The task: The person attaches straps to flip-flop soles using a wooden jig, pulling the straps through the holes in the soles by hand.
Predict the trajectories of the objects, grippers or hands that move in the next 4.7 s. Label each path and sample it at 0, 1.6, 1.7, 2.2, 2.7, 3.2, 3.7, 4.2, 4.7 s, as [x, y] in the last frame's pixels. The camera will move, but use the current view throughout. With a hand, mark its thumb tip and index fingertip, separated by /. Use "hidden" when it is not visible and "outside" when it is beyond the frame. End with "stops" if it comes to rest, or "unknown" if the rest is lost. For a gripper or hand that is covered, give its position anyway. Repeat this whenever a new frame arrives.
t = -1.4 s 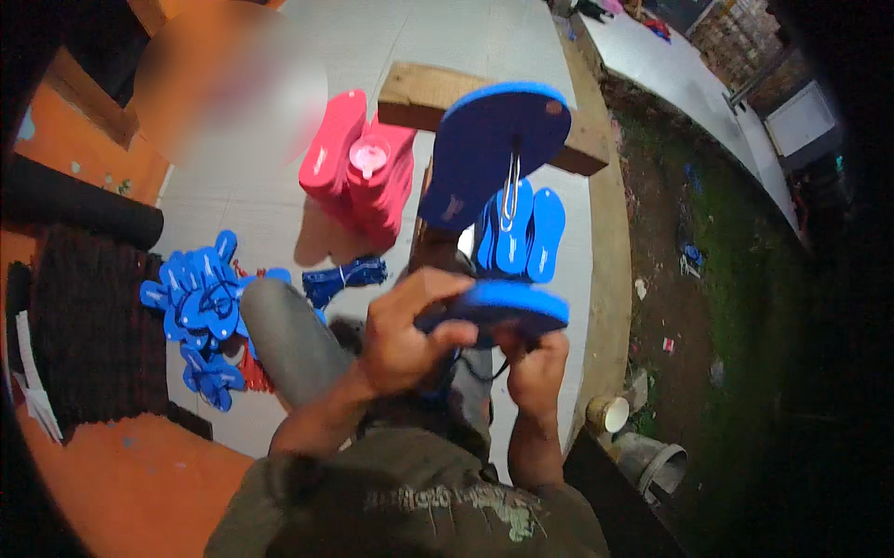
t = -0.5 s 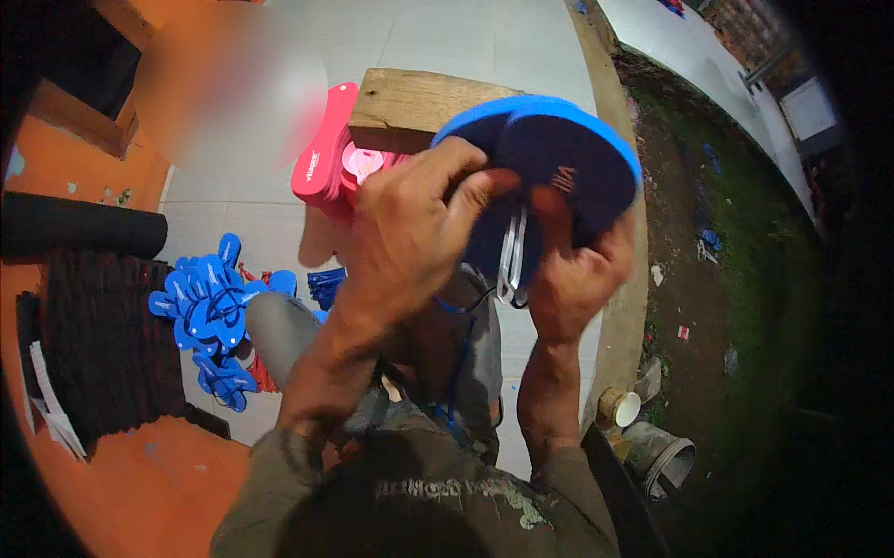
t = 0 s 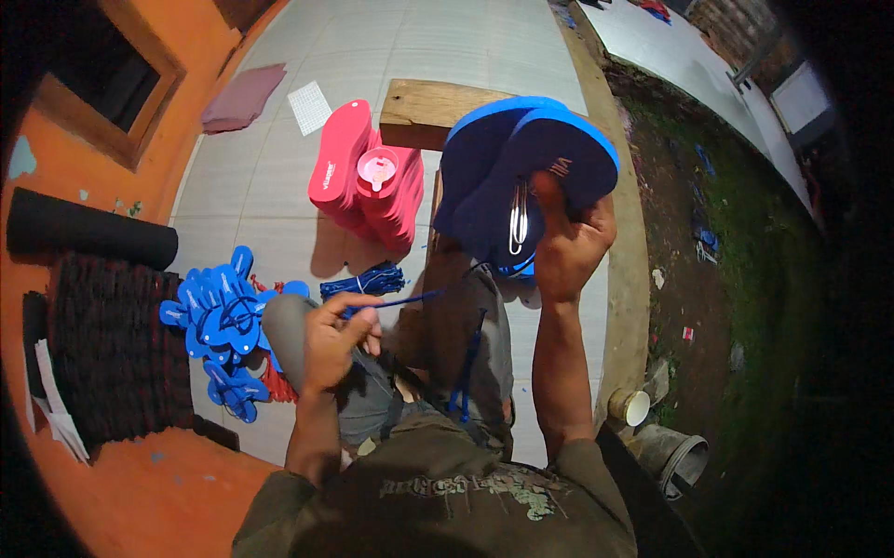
blue flip-flop sole: [542, 181] [550, 175] [552, 174] [538, 224] [483, 351] [426, 313] [414, 320] [395, 342] [395, 342]
blue flip-flop sole: [472, 160] [472, 160] [472, 160] [472, 160] [472, 160] [472, 160] [472, 160] [472, 160] [498, 160]
blue flip-flop strap: [454, 293] [490, 314] [489, 317] [482, 351] [475, 380] [404, 331] [410, 321] hidden hidden
blue flip-flop strap: hidden hidden hidden hidden hidden hidden [471, 360] [477, 297] [508, 254]
left hand: [373, 310]/[381, 309] [502, 235]/[476, 263] [502, 228]/[476, 259] [517, 175]/[512, 157] [467, 347]/[464, 315] [328, 318]/[323, 303] [395, 310]/[378, 303] [469, 301]/[467, 290] [498, 259]/[499, 248]
right hand: [539, 181]/[560, 157] [535, 190]/[551, 162] [535, 189]/[551, 161] [536, 208]/[545, 186] [491, 347]/[495, 325] [482, 327]/[497, 299] [516, 323]/[513, 311] [469, 323]/[473, 313] [535, 123]/[548, 109]

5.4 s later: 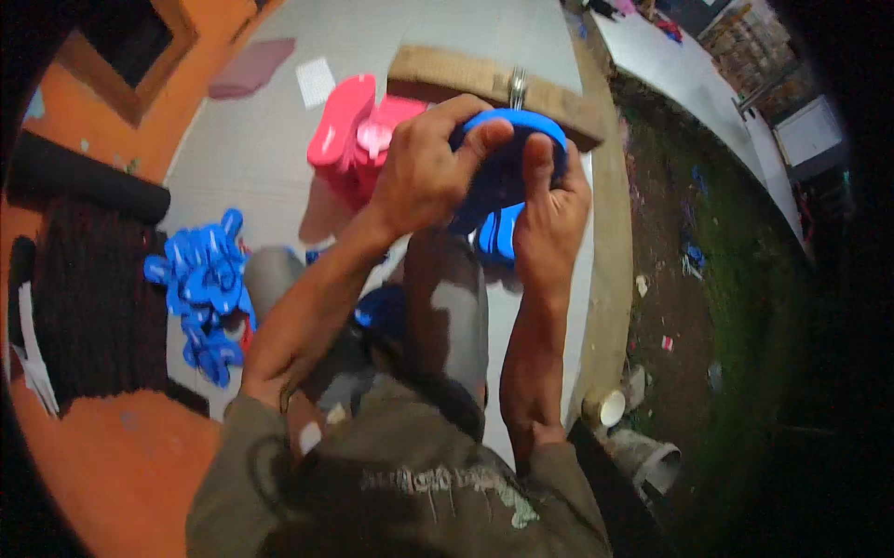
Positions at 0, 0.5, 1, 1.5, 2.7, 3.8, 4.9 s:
blue flip-flop sole: [500, 167] [470, 268] [407, 273] [444, 256] [502, 214] [514, 233] [473, 267]
blue flip-flop strap: [474, 288] [464, 330] [430, 374] [367, 365] hidden hidden hidden
left hand: [493, 155]/[478, 146] [450, 312]/[437, 303] [336, 258]/[375, 249] [445, 271]/[436, 238] [504, 242]/[486, 193] [501, 233]/[487, 192] [471, 297]/[491, 273]
right hand: [522, 162]/[516, 172] [490, 288]/[504, 265] [465, 305]/[474, 289] [457, 273]/[456, 255] [510, 239]/[518, 210] [514, 243]/[536, 205] [496, 304]/[521, 283]

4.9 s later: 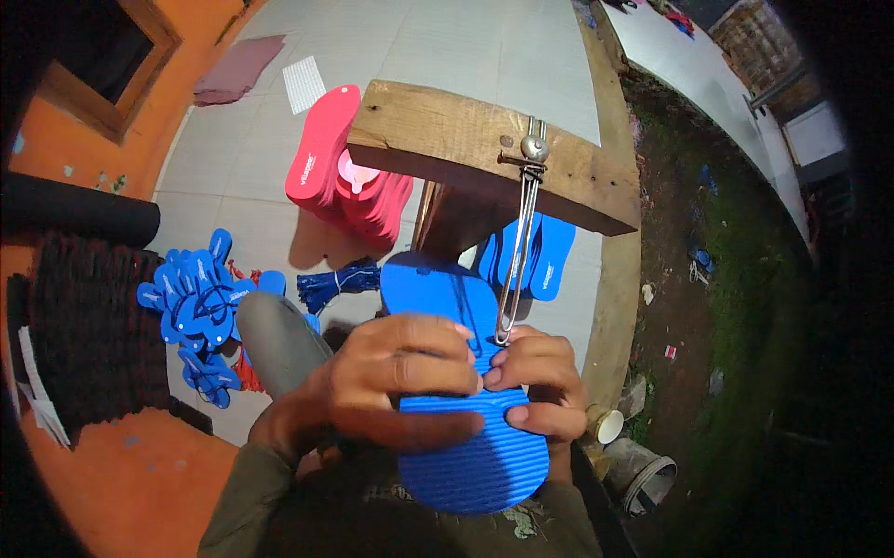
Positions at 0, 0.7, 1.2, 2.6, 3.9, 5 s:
blue flip-flop sole: [458, 384] [469, 345] [516, 181] [488, 204] [492, 200] [516, 214]
blue flip-flop strap: hidden hidden [384, 363] [433, 328] [504, 306] [439, 353]
left hand: [452, 422]/[474, 413] [469, 380]/[473, 363] [514, 185]/[454, 151] [326, 353]/[337, 338] [581, 148]/[538, 132] [528, 224]/[473, 140]
right hand: [481, 420]/[509, 416] [513, 385]/[527, 382] [548, 208]/[555, 233] [560, 388]/[565, 372] [532, 311]/[498, 318] [561, 229]/[535, 198]

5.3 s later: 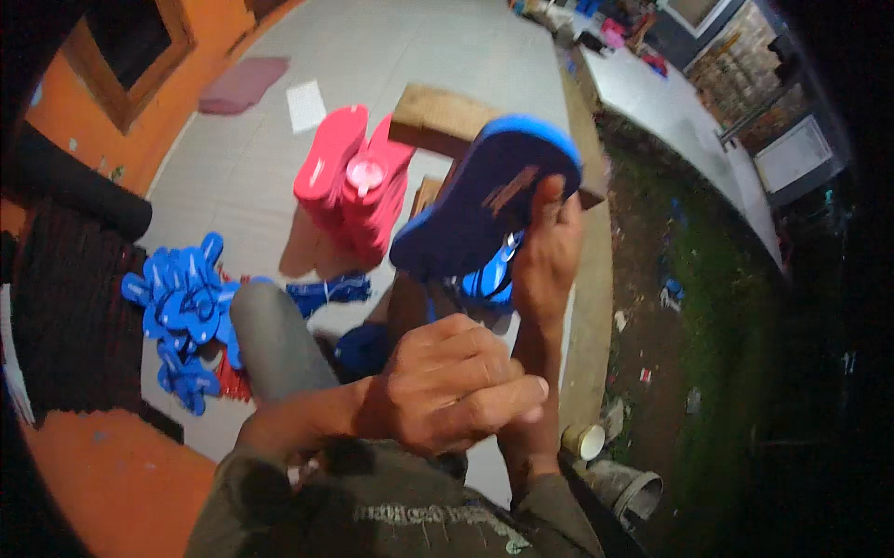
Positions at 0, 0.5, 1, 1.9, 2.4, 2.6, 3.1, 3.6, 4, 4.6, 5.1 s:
blue flip-flop sole: [482, 198] [483, 174] [484, 231] [410, 350] [419, 333] [433, 346] [472, 366] [491, 341] [533, 219] [514, 225] [515, 225]
blue flip-flop strap: [433, 304] [430, 337] [431, 376] [431, 426] [421, 406] [434, 417] [432, 400] [431, 379] [429, 360] [393, 333] [388, 317]
left hand: [518, 407]/[510, 382] [510, 147]/[476, 115] [495, 267]/[475, 241] [432, 357]/[420, 333] [441, 339]/[417, 319] [448, 375]/[433, 347] [446, 382]/[467, 350] [467, 362]/[472, 321] [494, 205]/[461, 200] [370, 368]/[371, 365] [343, 341]/[349, 327]
right hand: [556, 177]/[526, 164] [551, 178]/[520, 169] [518, 260]/[509, 240] [422, 377]/[450, 369] [415, 402]/[427, 406] [427, 423]/[455, 410] [490, 364]/[496, 344] [501, 351]/[516, 347] [520, 226]/[546, 206] [522, 215]/[546, 194] [447, 274]/[459, 259]

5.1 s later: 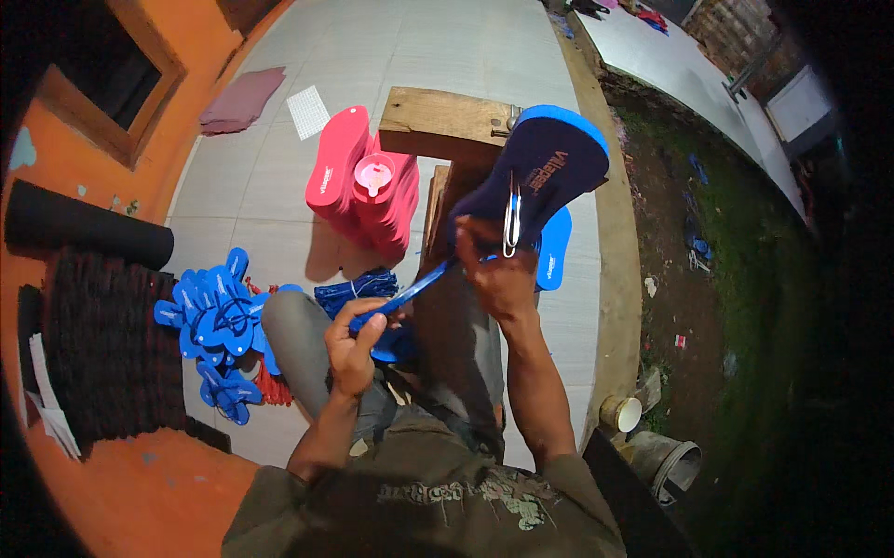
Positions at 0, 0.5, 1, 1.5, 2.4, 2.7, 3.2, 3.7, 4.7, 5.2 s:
blue flip-flop sole: [395, 343] [395, 343] [395, 343] [395, 343] [395, 343] [395, 343] [395, 343] [395, 343] [442, 341] [463, 380]
blue flip-flop sole: [528, 181] [528, 181] [530, 179] [530, 182] [537, 222] [540, 240] [484, 353] [462, 325] [327, 310] [426, 349]
blue flip-flop strap: hidden hidden hidden hidden hidden hidden hidden hidden [453, 348] [473, 390]
blue flip-flop strap: [416, 287] [432, 247] [496, 242] [500, 256] [500, 300] [499, 316] [475, 379] [462, 360] [308, 323] [422, 350]
left hand: [376, 316]/[380, 303] [389, 192]/[397, 177] [488, 252]/[478, 250] [492, 258]/[477, 260] [526, 204]/[509, 192] [518, 238]/[513, 208] [472, 361]/[465, 331] [453, 373]/[442, 370] [226, 293]/[235, 282] [404, 296]/[403, 304]
right hand: [467, 239]/[476, 223] [486, 285]/[488, 274] [558, 144]/[560, 129] [545, 152]/[547, 141] [526, 236]/[535, 213] [537, 247]/[549, 219] [496, 340]/[495, 323] [481, 312]/[487, 303] [474, 307]/[491, 286] [479, 379]/[490, 361]

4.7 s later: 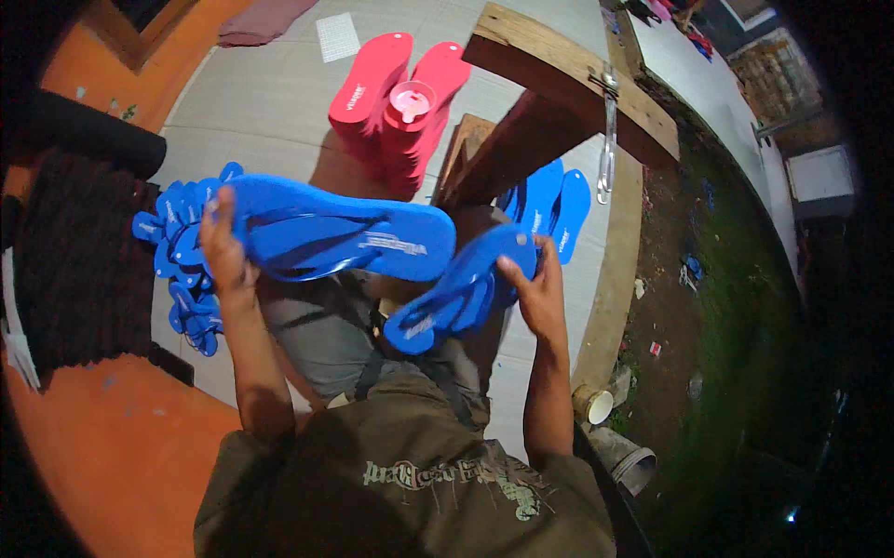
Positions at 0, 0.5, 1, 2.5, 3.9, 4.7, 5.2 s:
blue flip-flop sole: [461, 289] [472, 336] [261, 255] [231, 171] stops
blue flip-flop sole: [339, 230] [435, 297] [293, 225] [210, 209] stops
blue flip-flop strap: [468, 300] [478, 350] hidden hidden hidden hidden hidden
blue flip-flop strap: [310, 244] [430, 296] [269, 235] hidden hidden hidden hidden
blue flip-flop sole: [539, 195] [539, 195] [539, 195] [566, 232] [574, 125] stops
blue flip-flop sole: [571, 213] [571, 213] [571, 213] [571, 213] [579, 263] [459, 321] [551, 276]
left hand: [223, 194]/[234, 185] [423, 233]/[417, 243] [200, 252]/[216, 234] [559, 248]/[573, 235] [478, 434]/[482, 406] [445, 479]/[480, 407] [563, 270]/[560, 233]
right hand: [501, 260]/[519, 242] [487, 339]/[500, 322] [530, 225]/[540, 222] [587, 264]/[606, 244] [550, 286]/[584, 281] [475, 278]/[494, 259] [600, 290]/[625, 273]

